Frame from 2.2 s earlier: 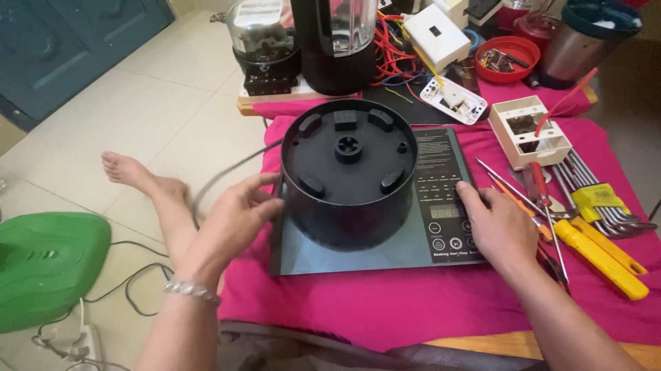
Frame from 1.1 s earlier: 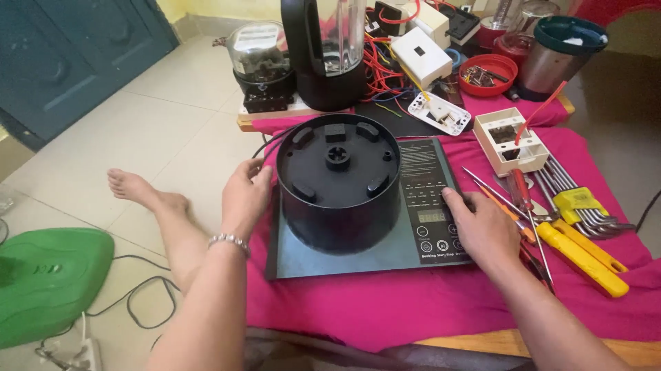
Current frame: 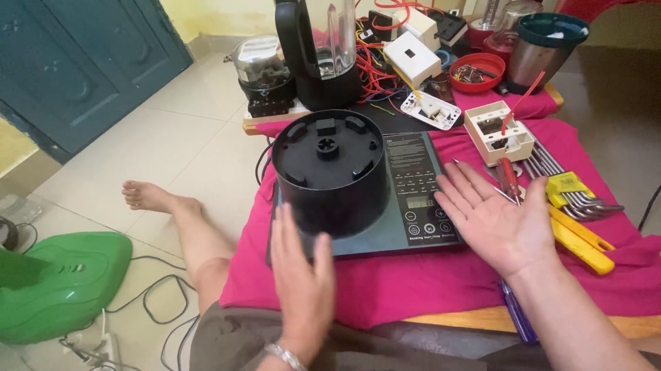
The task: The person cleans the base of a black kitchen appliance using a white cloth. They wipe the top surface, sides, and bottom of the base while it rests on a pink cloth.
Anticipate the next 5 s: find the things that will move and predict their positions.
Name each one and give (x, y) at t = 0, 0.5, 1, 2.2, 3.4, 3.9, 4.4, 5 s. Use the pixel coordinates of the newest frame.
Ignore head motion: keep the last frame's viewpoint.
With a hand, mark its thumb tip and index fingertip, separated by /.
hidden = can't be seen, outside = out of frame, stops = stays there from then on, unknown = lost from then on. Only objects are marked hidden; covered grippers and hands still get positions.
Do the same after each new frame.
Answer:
left hand: (326, 240)/(290, 207) (490, 267)/(489, 207) (302, 245)/(285, 221) (293, 225)/(273, 204) stops
right hand: (552, 175)/(458, 162) (526, 177)/(439, 172) (440, 222)/(449, 193) (430, 252)/(466, 217) (449, 261)/(464, 221) (497, 242)/(492, 193) (523, 207)/(502, 165) (542, 188)/(504, 165)

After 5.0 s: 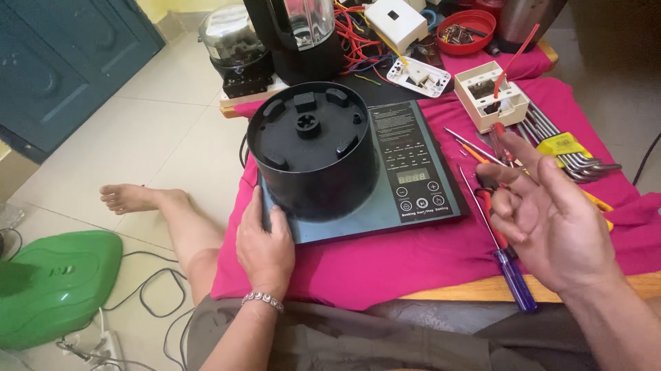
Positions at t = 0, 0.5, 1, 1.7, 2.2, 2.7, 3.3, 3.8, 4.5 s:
left hand: (276, 211)/(258, 190) (275, 211)/(257, 190) (276, 212)/(257, 191) (277, 214)/(256, 193) (274, 211)/(259, 189) (265, 196)/(267, 197) (266, 181)/(264, 178) (461, 85)/(473, 50) (485, 108)/(488, 93)
right hand: (544, 156)/(501, 132) (594, 150)/(515, 154) (486, 178)/(480, 146) (517, 121)/(474, 148) (523, 141)/(513, 133) (433, 177)/(446, 181) (441, 163)/(456, 160) (578, 38)/(577, 43) outside

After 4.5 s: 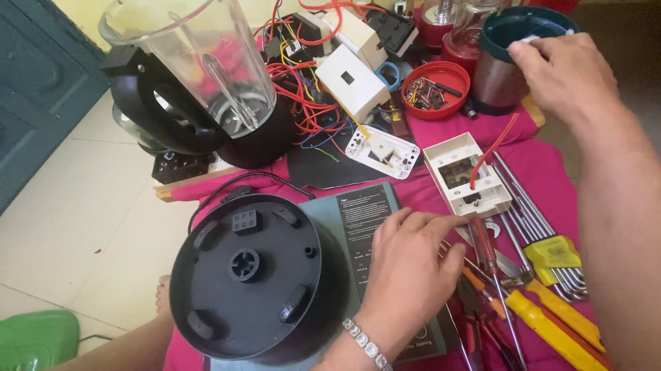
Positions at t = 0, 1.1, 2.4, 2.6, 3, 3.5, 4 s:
large white cotton wad: (531, 42) (456, 253) (425, 256) (398, 247) outside (560, 118) (539, 15)
small white cotton piece: hidden hidden hidden (621, 228) (454, 250) (387, 220) (419, 213)
left hand: (457, 250)/(459, 221) (430, 264)/(424, 207) (368, 269)/(381, 236) (348, 256)/(363, 222) (497, 329)/(511, 298) (414, 239)/(424, 202) (423, 221)/(423, 206)
right hand: (521, 51)/(530, 50) (544, 210)/(503, 208) (520, 274)/(522, 231) (611, 242)/(611, 214) (494, 253)/(461, 245) (571, 123)/(570, 102) (509, 29)/(536, 36)

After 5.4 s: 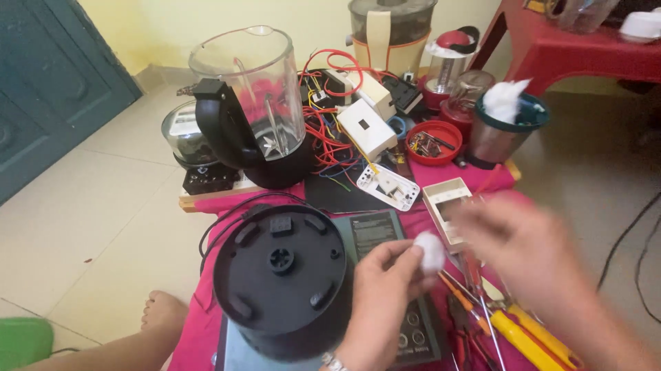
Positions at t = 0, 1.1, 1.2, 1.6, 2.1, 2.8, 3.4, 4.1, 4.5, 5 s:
small white cotton piece: (429, 253) hidden hidden hidden hidden hidden (394, 230) (388, 222) (380, 336) hidden
left hand: (413, 252)/(421, 248) outside outside outside outside/(325, 370) outside stops
right hand: (457, 229)/(450, 214) (368, 274)/(375, 268) (372, 267)/(375, 258) (379, 287)/(380, 281) (367, 304)/(364, 295) (356, 213)/(352, 216) (396, 236)/(400, 230) (392, 232)/(396, 224) (389, 338)/(383, 330) (371, 281)/(367, 266)

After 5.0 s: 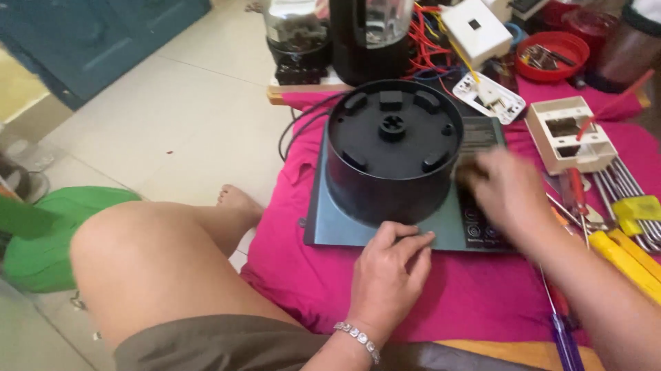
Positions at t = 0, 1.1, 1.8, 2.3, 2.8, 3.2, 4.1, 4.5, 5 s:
small white cotton piece: hidden (491, 214) (499, 218) (505, 221) (423, 236) (449, 243) (523, 175) (525, 201) (504, 129)
left hand: (426, 253)/(429, 240) (427, 255)/(431, 242) (321, 222)/(308, 208) (316, 220)/(305, 205) (316, 224)/(307, 208) (320, 223)/(310, 207) (318, 222)/(308, 207) stops
right hand: (468, 177)/(464, 164) (494, 221)/(493, 215) (429, 229)/(433, 228) (499, 232)/(503, 228) (429, 240)/(428, 236) (454, 252)/(455, 244) (524, 173)/(530, 174) (528, 200)/(534, 199) (510, 134)/(517, 133)

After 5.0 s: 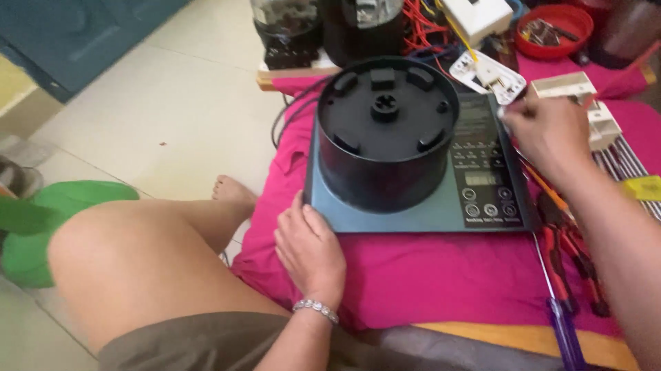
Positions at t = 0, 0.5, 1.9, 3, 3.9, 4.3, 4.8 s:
small white cotton piece: (503, 112) (488, 109) (353, 202) (321, 206) (312, 213) (344, 213) (412, 212)
left hand: (311, 209)/(300, 195) (309, 208)/(298, 193) (315, 205)/(322, 189) (293, 214)/(305, 191) (285, 213)/(298, 190) (287, 213)/(298, 189) (290, 212)/(300, 195)
right hand: (509, 117)/(516, 116) (495, 115)/(503, 114) (356, 218)/(357, 212) (327, 220)/(323, 214) (320, 219)/(314, 216) (352, 224)/(349, 219) (425, 218)/(420, 208)

